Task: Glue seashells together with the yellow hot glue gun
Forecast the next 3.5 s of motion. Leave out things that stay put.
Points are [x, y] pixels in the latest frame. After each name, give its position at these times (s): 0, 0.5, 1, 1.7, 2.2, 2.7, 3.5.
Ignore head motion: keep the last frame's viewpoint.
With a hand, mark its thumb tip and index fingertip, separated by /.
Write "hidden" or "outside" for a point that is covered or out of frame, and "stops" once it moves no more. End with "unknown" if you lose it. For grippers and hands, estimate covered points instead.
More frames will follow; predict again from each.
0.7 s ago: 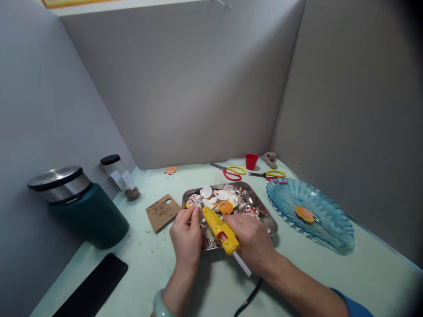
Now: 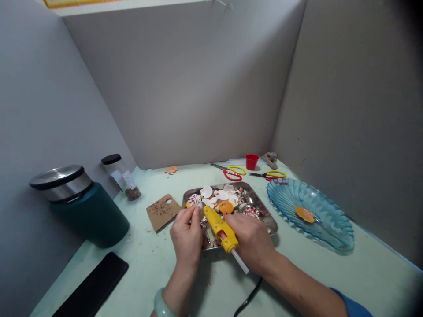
left hand: [199, 208]/[202, 209] [195, 206]/[197, 206] stops

